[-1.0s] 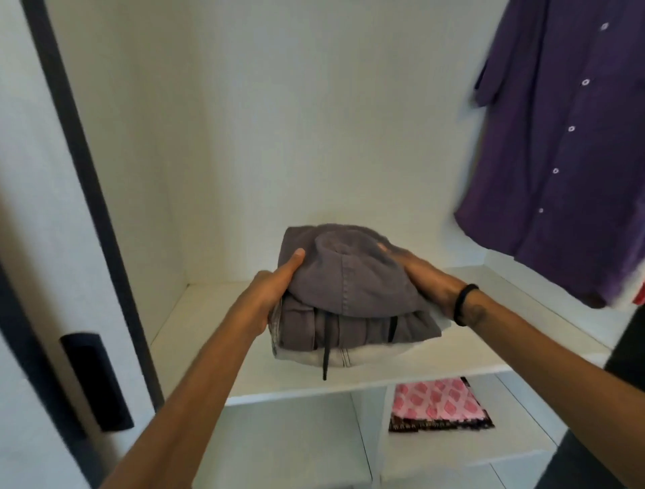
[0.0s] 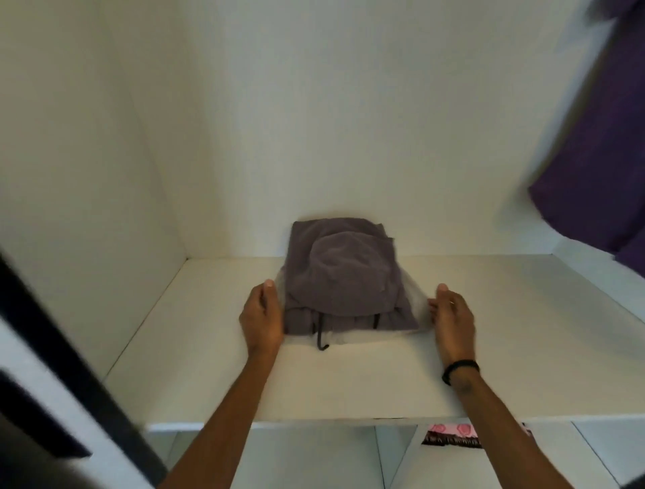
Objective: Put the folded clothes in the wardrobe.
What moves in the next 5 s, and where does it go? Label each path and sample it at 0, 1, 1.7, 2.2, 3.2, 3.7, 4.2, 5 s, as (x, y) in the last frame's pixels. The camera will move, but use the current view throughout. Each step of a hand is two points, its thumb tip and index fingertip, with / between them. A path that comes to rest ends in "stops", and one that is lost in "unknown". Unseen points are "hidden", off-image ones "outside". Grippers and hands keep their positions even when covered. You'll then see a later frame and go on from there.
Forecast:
stack of folded gray clothes: (348, 280) (361, 275) (361, 275) (361, 275) hidden hidden hidden hidden
light wood sliding wardrobe door: (50, 413) (76, 250) (68, 286) (160, 293) (345, 233) (474, 158) (532, 136) (546, 182)
left hand: (270, 281)/(280, 294) (35, 454)/(22, 430) (71, 454)/(83, 479) (248, 429)/(268, 457) (561, 422)/(557, 401) outside outside outside
right hand: (440, 286)/(431, 297) (24, 417)/(37, 408) (122, 421)/(112, 408) (289, 415)/(279, 392) (569, 421)/(552, 393) outside outside outside

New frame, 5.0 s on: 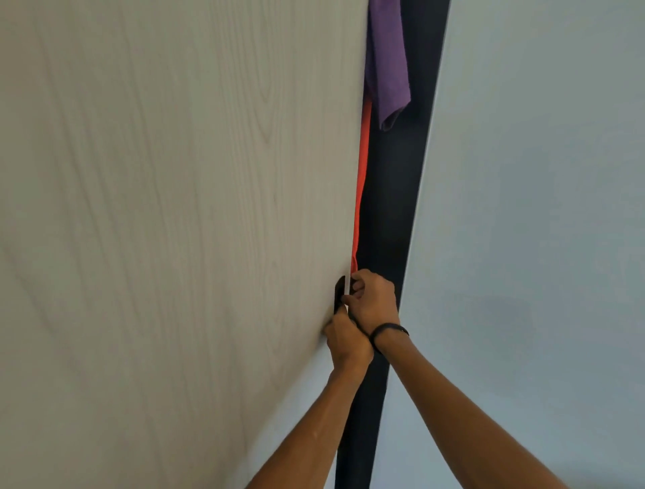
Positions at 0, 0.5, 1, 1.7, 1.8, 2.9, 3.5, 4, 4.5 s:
light wood sliding wardrobe door: (176, 242) (211, 197) (157, 115) outside outside outside (211, 122) (202, 13) (201, 38)
purple button-up shirt: (388, 66) (388, 66) (388, 66) outside (430, 4) (398, 41) (382, 86) hidden hidden
left hand: (345, 308)/(368, 312) (372, 314)/(378, 315) (371, 213)/(372, 211) (386, 41)/(407, 19) (394, 41)/(398, 24) (385, 20)/outside (385, 66)/(367, 47) (377, 124)/(366, 98) (383, 148)/(371, 128)
right hand: (343, 295)/(351, 279) (358, 284)/(359, 273) (363, 221)/(361, 231) (379, 74)/(403, 50) (373, 76)/(394, 53) (375, 50)/(356, 89) (336, 315)/(349, 289) (340, 310)/(354, 294) (347, 295)/(401, 253)

